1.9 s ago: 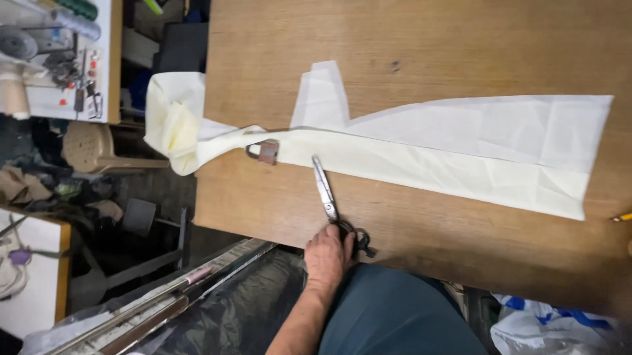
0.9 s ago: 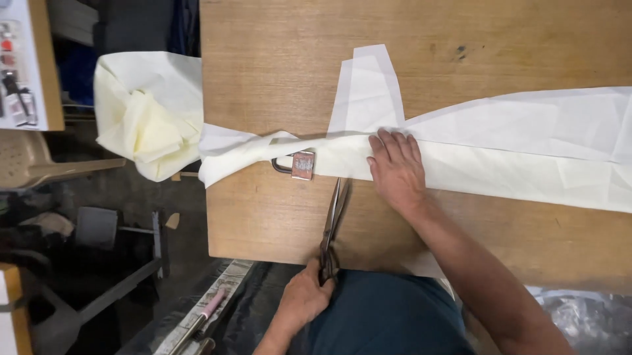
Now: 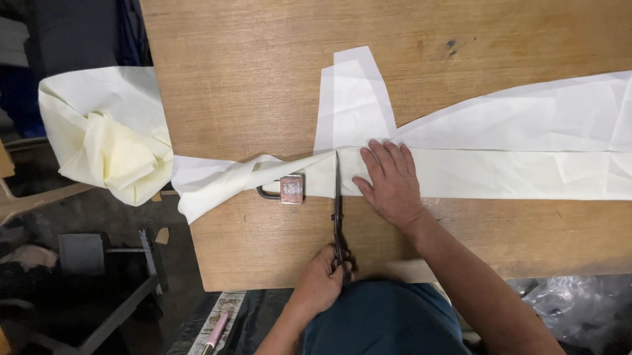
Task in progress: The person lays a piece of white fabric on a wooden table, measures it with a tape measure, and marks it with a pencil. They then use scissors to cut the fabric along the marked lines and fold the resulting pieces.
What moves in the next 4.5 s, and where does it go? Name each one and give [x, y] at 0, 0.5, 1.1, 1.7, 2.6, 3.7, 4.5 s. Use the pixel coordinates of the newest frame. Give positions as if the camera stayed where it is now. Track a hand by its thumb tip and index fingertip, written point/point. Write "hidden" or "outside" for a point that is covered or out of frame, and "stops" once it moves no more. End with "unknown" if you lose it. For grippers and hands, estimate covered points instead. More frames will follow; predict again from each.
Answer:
large metal tailor's scissors: [338, 215] [335, 208] [285, 155] [321, 149] [377, 150] [457, 150] [514, 149]
left hand: [343, 264]/[352, 258] [342, 258]/[347, 258] [238, 179]/[236, 177] [272, 163]/[268, 164] [343, 165]/[338, 171] [439, 165]/[425, 169] [507, 160]/[489, 169]
right hand: [355, 176]/[364, 151] [357, 181]/[366, 158] [354, 191]/[366, 171] [360, 189]/[376, 168] [365, 193]/[383, 169] [399, 191]/[402, 173] outside

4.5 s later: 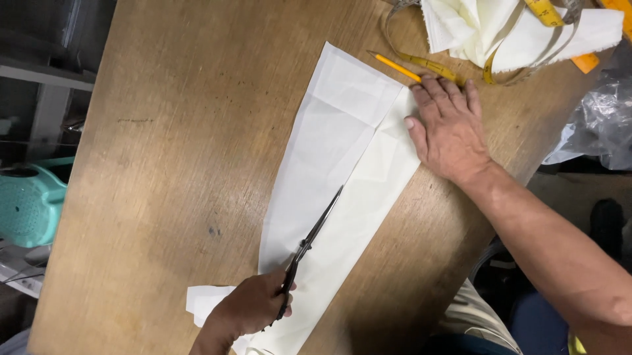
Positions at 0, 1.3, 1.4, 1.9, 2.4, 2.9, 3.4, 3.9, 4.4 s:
large metal tailor's scissors: [304, 246] [354, 164] [359, 156] [365, 141] [209, 208] stops
rectangular cream fabric strip: [351, 219] [351, 219] [351, 219] [356, 220] [393, 203] [388, 210] [394, 195] [404, 173] [407, 167]
left hand: [283, 295]/[296, 294] [342, 204]/[348, 206] [344, 196]/[351, 201] [348, 184]/[354, 190] [219, 251]/[211, 247] [295, 336]/[273, 346] [350, 307]/[331, 301] [407, 268]/[393, 245] [422, 267]/[397, 245]
right hand: [409, 119]/[416, 85] [395, 153]/[416, 105] [396, 152]/[417, 105] [400, 151]/[422, 104] [438, 147]/[465, 104] [407, 253]/[388, 229] [388, 296]/[367, 267] [406, 278]/[393, 253] [449, 157]/[450, 166]

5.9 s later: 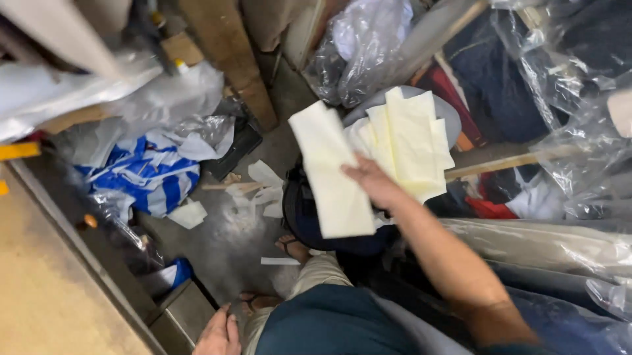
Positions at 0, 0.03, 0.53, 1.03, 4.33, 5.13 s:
rectangular cream fabric strip: [332, 170] [346, 160] [408, 152] hidden hidden hidden
left hand: [232, 315]/[228, 303] [236, 310]/[232, 297] [258, 315]/[254, 310] outside outside outside
right hand: [343, 168]/[339, 157] [358, 157]/[355, 145] [419, 149]/[431, 142] [302, 156]/[300, 134] outside outside

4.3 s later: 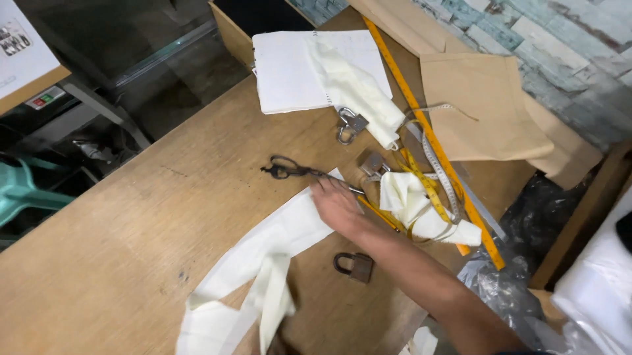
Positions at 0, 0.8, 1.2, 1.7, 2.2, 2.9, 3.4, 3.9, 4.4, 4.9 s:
large metal tailor's scissors: [308, 172] [308, 196] stops
large notched white fabric piece: [269, 301] [268, 342] [262, 340] [226, 344] [218, 338] outside outside outside [184, 331] outside
left hand: [281, 335]/[264, 323] [181, 325]/[155, 321] [248, 308]/[243, 285] outside/[171, 354] [143, 353]/[139, 353] outside outside outside outside outside
right hand: [315, 195]/[315, 190] [294, 282]/[295, 251] outside [342, 285]/[340, 260] [332, 336]/[335, 331] [341, 334]/[322, 318] [305, 290]/[310, 284] [374, 297]/[374, 294] [310, 192]/[302, 180] unknown

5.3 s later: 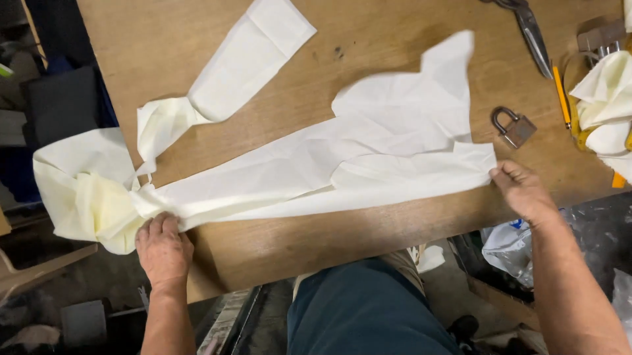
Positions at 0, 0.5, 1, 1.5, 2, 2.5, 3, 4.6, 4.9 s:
large notched white fabric piece: [346, 163] [367, 175] [359, 190] [346, 184] [339, 178] [369, 51] [343, 62] [322, 181] [356, 172]
left hand: [172, 234]/[172, 220] [204, 250]/[205, 240] [218, 204]/[218, 203] [271, 214]/[267, 193] [222, 198]/[223, 192] [103, 154]/[112, 146] [73, 198]/[75, 162] [245, 212]/[212, 195] [270, 210]/[251, 197]
right hand: [491, 170]/[484, 170] [516, 191]/[509, 189] [476, 163]/[474, 151] [437, 178]/[435, 159] [462, 160]/[455, 151] unknown

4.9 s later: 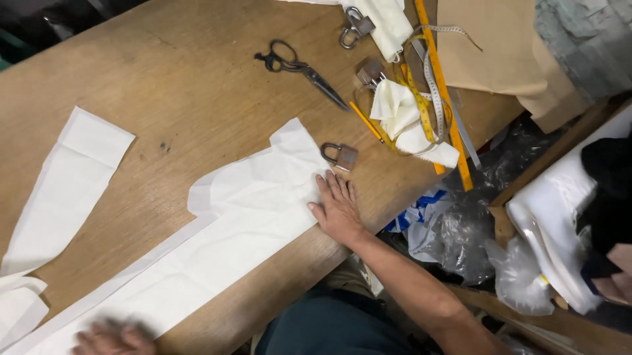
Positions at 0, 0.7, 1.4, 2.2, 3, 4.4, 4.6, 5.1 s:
yellow and white tape measure: [422, 106] [424, 111] [431, 94] [415, 110] [237, 208] [214, 241] [215, 245] [220, 246]
crumpled cream fabric scrap: [408, 120] [408, 120] [408, 120] [408, 120] [408, 120] [391, 5] [367, 36] [367, 36]
left hand: [125, 327]/[91, 325] [301, 262]/[291, 249] [372, 184]/[365, 183] [394, 85]/[408, 78] [93, 304]/[56, 248] [285, 290]/[286, 276] [306, 258]/[314, 243] [307, 220]/[302, 230]
right hand: [311, 205]/[318, 176] [366, 122]/[374, 116] [382, 166]/[380, 159] [444, 122]/[435, 123] [346, 200]/[347, 202] outside [338, 170]/[318, 162] [361, 175]/[366, 171]

